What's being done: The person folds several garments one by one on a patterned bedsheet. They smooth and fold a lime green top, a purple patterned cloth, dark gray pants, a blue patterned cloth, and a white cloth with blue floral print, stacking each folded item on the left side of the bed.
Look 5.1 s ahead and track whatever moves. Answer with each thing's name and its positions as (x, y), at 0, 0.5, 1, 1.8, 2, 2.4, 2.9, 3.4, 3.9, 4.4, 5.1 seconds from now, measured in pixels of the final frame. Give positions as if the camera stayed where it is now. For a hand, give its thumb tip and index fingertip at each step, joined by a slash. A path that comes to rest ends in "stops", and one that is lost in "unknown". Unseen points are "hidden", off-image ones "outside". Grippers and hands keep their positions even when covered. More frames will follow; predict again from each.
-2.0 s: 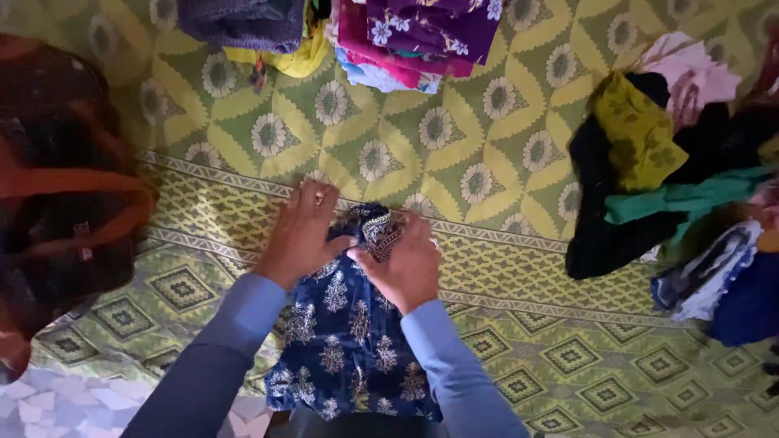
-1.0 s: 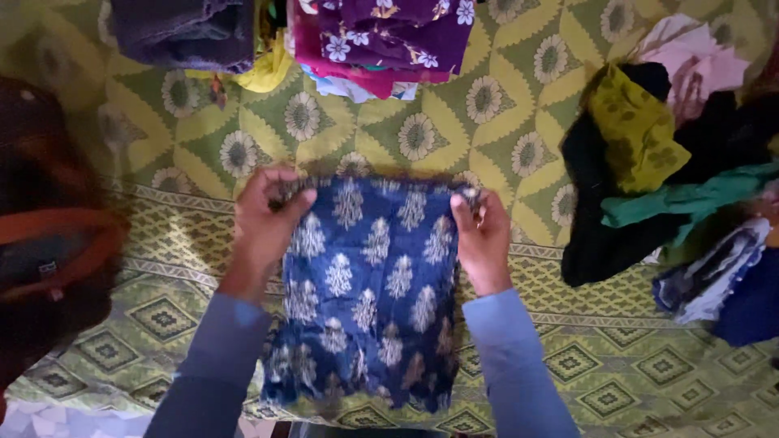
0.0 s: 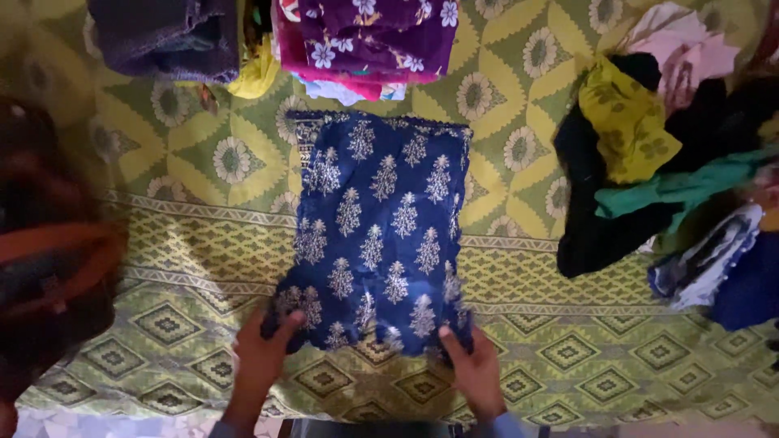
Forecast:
navy blue patterned top: (377, 234) (379, 233) (362, 264) (384, 249) (404, 247) (406, 251) (396, 278) (395, 283) (394, 235) (396, 206) (395, 228)
left hand: (297, 316)/(280, 317) (292, 339)/(286, 332) (292, 339)/(270, 332) (472, 158)/(461, 155) (486, 145)/(470, 141) (335, 280)/(302, 272) (319, 364)/(302, 373) (297, 377)/(302, 360) (263, 208)/(279, 207) (367, 250)/(356, 228) (324, 295)/(326, 279)
right hand: (444, 332)/(442, 327) (461, 339)/(459, 333) (451, 365)/(469, 349) (464, 362)/(465, 358) (474, 362)/(477, 361) (469, 361)/(486, 347) (477, 385)/(480, 378) (501, 384)/(511, 371) (547, 220)/(528, 202) (463, 240)/(488, 211) (482, 281)/(497, 266)

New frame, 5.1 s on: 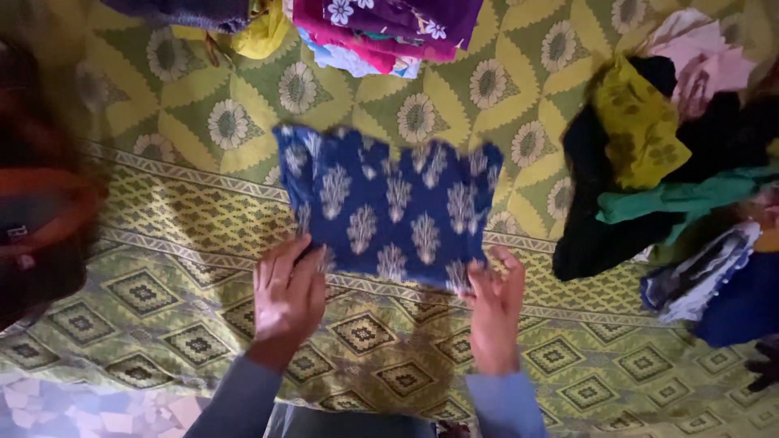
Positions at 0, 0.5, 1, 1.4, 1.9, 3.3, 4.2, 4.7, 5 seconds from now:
navy blue patterned top: (389, 209) (365, 314) (383, 240) (357, 238) (325, 232) (331, 227) (328, 239) (327, 252) (321, 256)
left hand: (313, 271)/(316, 255) (297, 260)/(287, 250) (331, 192)/(322, 181) (463, 235)/(451, 182) (401, 194)/(400, 181) (330, 240)/(314, 195) (327, 244)/(298, 203) (309, 279)/(274, 260) (302, 270)/(288, 265)
right hand: (473, 268)/(487, 256) (474, 298)/(465, 286) (436, 230)/(454, 229) (425, 284)/(445, 265) (364, 292)/(377, 281) (329, 233)/(340, 189) (333, 228)/(339, 184) (337, 213)/(352, 189) (319, 247)/(323, 218)

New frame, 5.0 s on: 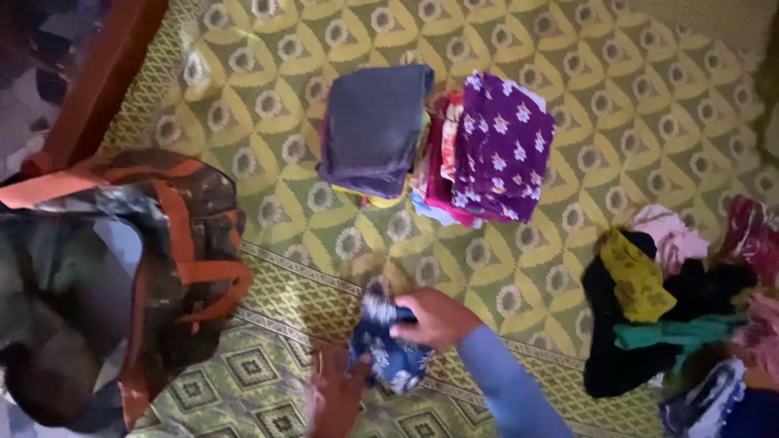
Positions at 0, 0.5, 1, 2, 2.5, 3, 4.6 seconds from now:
navy blue patterned top: (387, 343) (375, 120) (376, 107) (361, 107) stops
white top with blue floral print: (706, 402) (706, 402) (706, 402) (706, 402) (706, 402) outside outside
left hand: (364, 356)/(350, 351) (340, 94)/(376, 112) (387, 112)/(384, 79) (412, 125)/(405, 86) (363, 273)/(369, 252) outside unknown
right hand: (395, 333)/(398, 309) (366, 231)/(344, 190) (341, 195)/(349, 171) (391, 367)/(398, 346) (572, 405)/(583, 400) outside (580, 433)/(589, 392)

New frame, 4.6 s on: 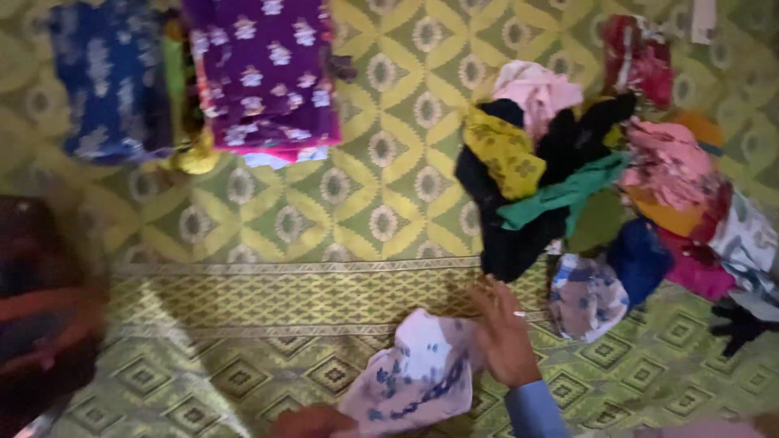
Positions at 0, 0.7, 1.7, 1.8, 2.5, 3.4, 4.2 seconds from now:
white top with blue floral print: (414, 375) (304, 392) (277, 359) (284, 359) (340, 329) (307, 247) (316, 290)
right hand: (478, 328)/(481, 288) (342, 411)/(342, 395) (366, 362)/(364, 330) (378, 357)/(374, 331) (406, 305)/(410, 284) (429, 310)/(413, 296) (425, 328)/(417, 298)

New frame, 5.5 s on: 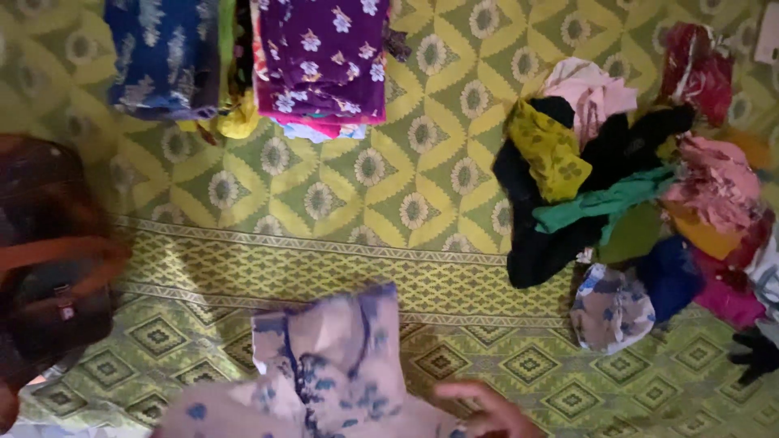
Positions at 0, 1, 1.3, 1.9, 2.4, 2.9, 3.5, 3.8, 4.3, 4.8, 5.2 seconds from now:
white top with blue floral print: (323, 377) (351, 227) (352, 248) (336, 317) (339, 312) (342, 313) (343, 258) (333, 267) (340, 288) (332, 286) (340, 281)
right hand: (468, 436)/(448, 403) (474, 280)/(474, 268) (433, 343)/(431, 335) (420, 323)/(438, 307) (424, 240)/(446, 242) (420, 238)/(435, 232) (423, 238)/(461, 220) (391, 345)/(417, 330) (412, 387)/(424, 386) (410, 380)/(418, 391) (409, 387)/(417, 392)

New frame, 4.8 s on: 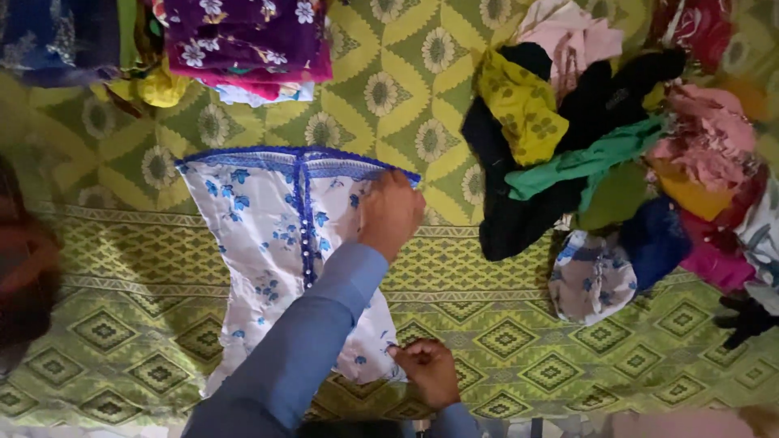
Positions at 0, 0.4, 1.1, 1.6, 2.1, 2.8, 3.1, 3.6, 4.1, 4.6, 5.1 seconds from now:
white top with blue floral print: (304, 262) (313, 255) (296, 256) (274, 259) (265, 259) (291, 264) (301, 305) (242, 261) (240, 251) (251, 250) (243, 245)
left hand: (418, 196)/(398, 183) (422, 167)/(412, 175) (263, 157)/(266, 161) (211, 160)/(217, 171) (192, 178)/(168, 170) (262, 389)/(269, 379) (273, 420)/(276, 409) (170, 276)/(221, 283) (228, 282)/(214, 253) (272, 299)/(266, 254) (270, 283)/(281, 246)
right hand: (394, 352)/(404, 362) (394, 359)/(402, 364) (269, 417)/(275, 394) (232, 405)/(229, 377) (208, 418)/(232, 372) (305, 366)/(312, 357) (310, 396)/(325, 380) (288, 303)/(299, 282) (279, 292)/(296, 264) (276, 306)/(280, 279) (284, 329)/(276, 306)

